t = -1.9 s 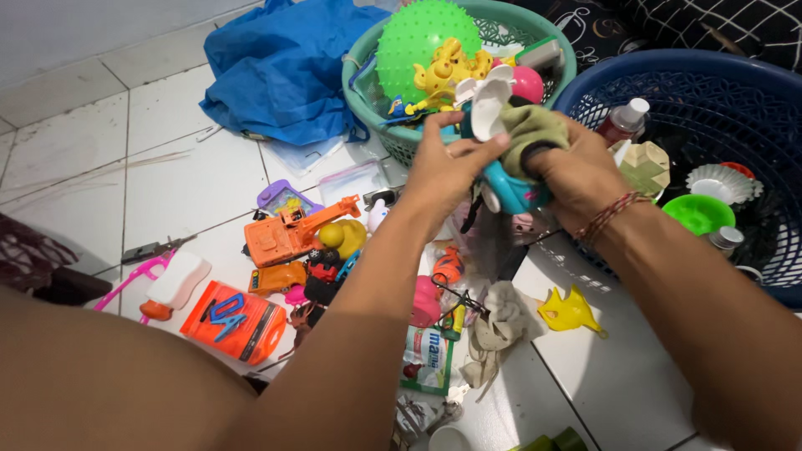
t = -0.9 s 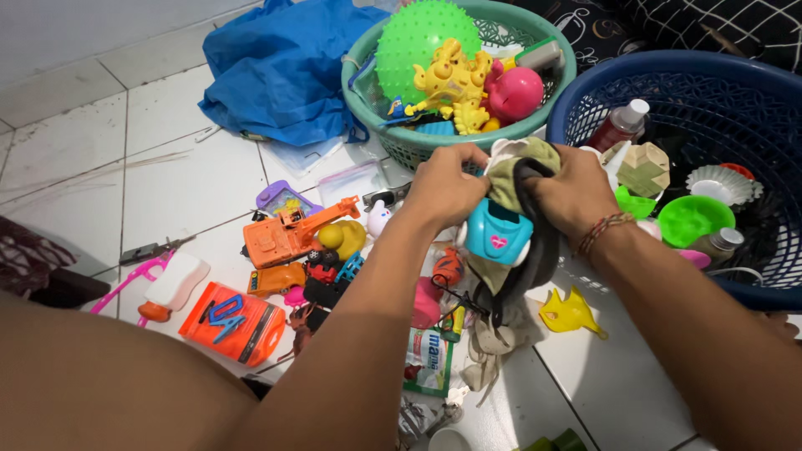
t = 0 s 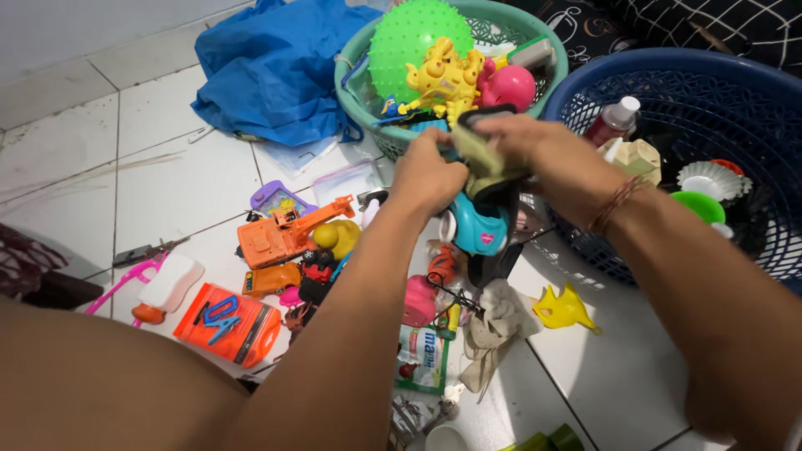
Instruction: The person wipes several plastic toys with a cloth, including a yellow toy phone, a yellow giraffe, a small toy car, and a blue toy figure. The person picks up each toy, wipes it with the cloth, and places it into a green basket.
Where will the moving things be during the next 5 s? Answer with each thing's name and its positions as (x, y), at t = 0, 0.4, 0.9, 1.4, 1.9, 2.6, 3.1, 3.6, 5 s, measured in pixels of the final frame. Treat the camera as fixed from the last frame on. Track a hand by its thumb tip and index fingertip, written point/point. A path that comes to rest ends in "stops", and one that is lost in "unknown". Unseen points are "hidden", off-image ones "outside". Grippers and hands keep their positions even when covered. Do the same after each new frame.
teal and white toy scooter: (477, 219) (510, 169) (453, 184) (416, 120) (414, 148) (467, 169) (441, 127) (475, 109) (469, 117)
olive green and gray cloth: (491, 169) (502, 222) (503, 184) (482, 194) (512, 183) (492, 149) (538, 121) (491, 159) (499, 189)
left hand: (468, 169)/(456, 148) (441, 129)/(442, 160) (426, 171)/(419, 178) (426, 126)/(435, 121) (419, 141)/(420, 137) (454, 96)/(497, 102) (404, 89)/(424, 109) (455, 105)/(469, 114) (468, 132)/(475, 148)
right hand: (498, 139)/(478, 128) (531, 151)/(550, 128) (490, 190)/(500, 156) (471, 148)/(464, 117) (550, 89)/(538, 81) (473, 153)/(487, 104) (589, 67)/(565, 64) (468, 182)/(471, 143) (505, 146)/(476, 158)

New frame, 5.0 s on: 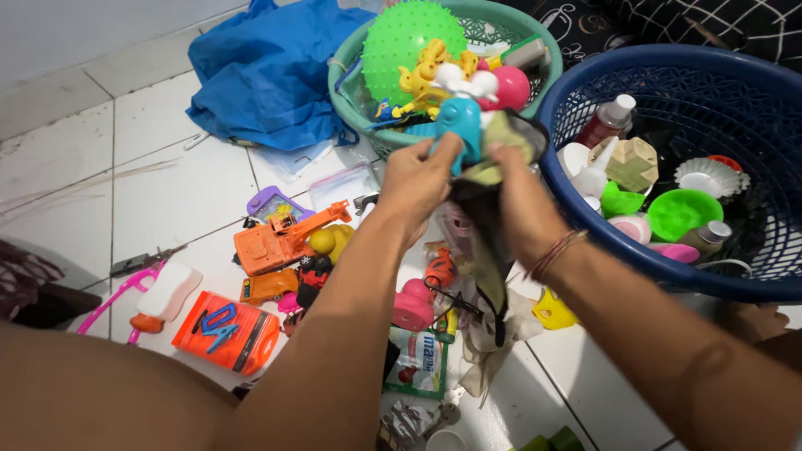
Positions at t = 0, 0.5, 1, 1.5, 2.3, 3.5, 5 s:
teal and white toy scooter: (459, 123) (505, 143) (436, 167) (478, 196) (490, 163) (449, 192) (418, 140)
olive green and gray cloth: (491, 194) (499, 224) (528, 154) (497, 221) (558, 174) (511, 178) (498, 206)
left hand: (458, 138)/(466, 154) (476, 158)/(487, 132) (455, 144)/(428, 132) (478, 188)/(464, 133) (477, 177)/(482, 111) (463, 158)/(450, 150) (424, 103)/(395, 84)
right hand: (496, 151)/(467, 163) (558, 102)/(517, 101) (579, 57)/(534, 58) (495, 122)/(475, 118) (603, 77)/(554, 81) (551, 98)/(507, 102) (532, 127)/(491, 139)

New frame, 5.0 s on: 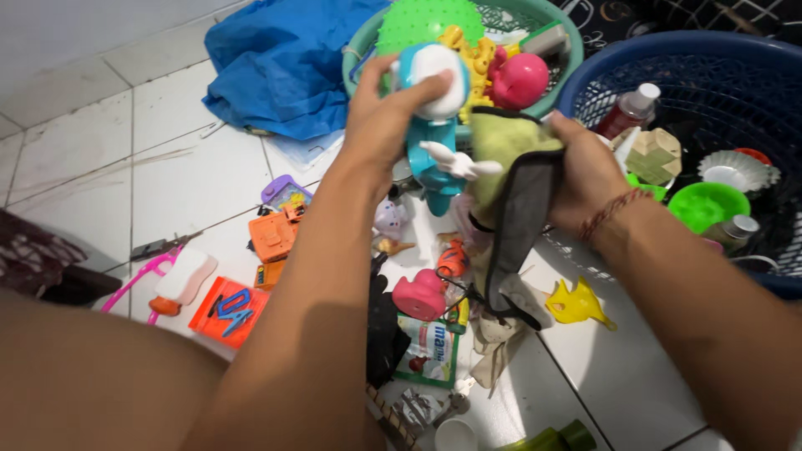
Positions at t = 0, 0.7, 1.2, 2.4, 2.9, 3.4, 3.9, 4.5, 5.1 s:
teal and white toy scooter: (435, 125) (472, 188) (503, 191) (472, 182) (429, 136) (482, 183) (488, 150) (494, 108) (491, 140)
olive green and gray cloth: (514, 194) (502, 200) (538, 222) (509, 203) (505, 194) (523, 189) (506, 206) (511, 196) (505, 223)
left hand: (443, 86)/(413, 67) (503, 166)/(488, 114) (530, 175)/(508, 129) (476, 117)/(495, 139) (395, 77)/(429, 92) (508, 142)/(508, 128) (509, 169)/(472, 111) (451, 111)/(460, 122) (506, 167)/(489, 154)
right hand: (552, 113)/(509, 125) (507, 119)/(498, 106) (550, 128)/(527, 134) (509, 114)/(493, 107) (517, 113)/(489, 115) (527, 94)/(484, 108) (491, 144)/(491, 117) (525, 127)/(527, 120) (520, 116)/(502, 143)

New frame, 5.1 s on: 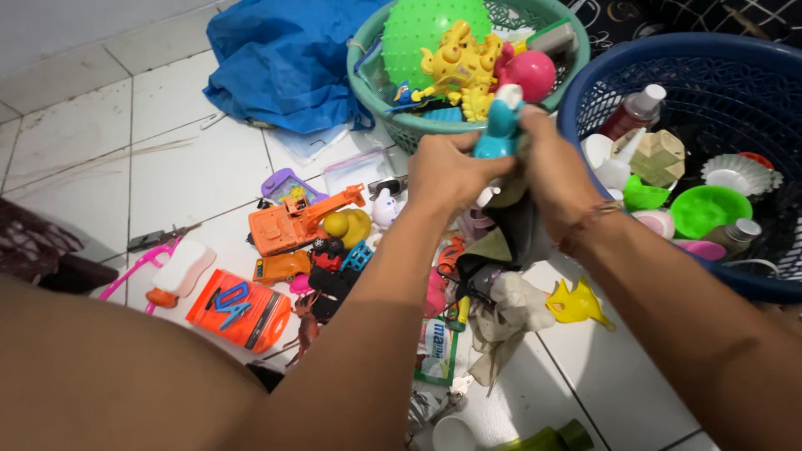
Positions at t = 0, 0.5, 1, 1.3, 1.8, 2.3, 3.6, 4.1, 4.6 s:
teal and white toy scooter: (499, 135) (503, 120) (506, 118) (458, 116) (504, 138) (467, 121) (532, 3) outside outside
olive green and gray cloth: (511, 219) (520, 208) (525, 189) (483, 153) (523, 191) (504, 187) (506, 250) stops
left hand: (514, 162)/(496, 149) (516, 146)/(501, 133) (490, 117)/(494, 120) (459, 113)/(460, 116) (499, 134)/(493, 130) (484, 137)/(470, 129) (515, 27)/(508, 16) (529, 5)/(505, 14) (481, 108)/(477, 109)
right hand: (530, 111)/(509, 139) (542, 122)/(511, 138) (563, 65)/(521, 73) (515, 100)/(496, 115) (557, 96)/(525, 123) (517, 90)/(496, 85) (536, 58)/(535, 49) (561, 21)/(569, 9) (558, 110)/(548, 96)

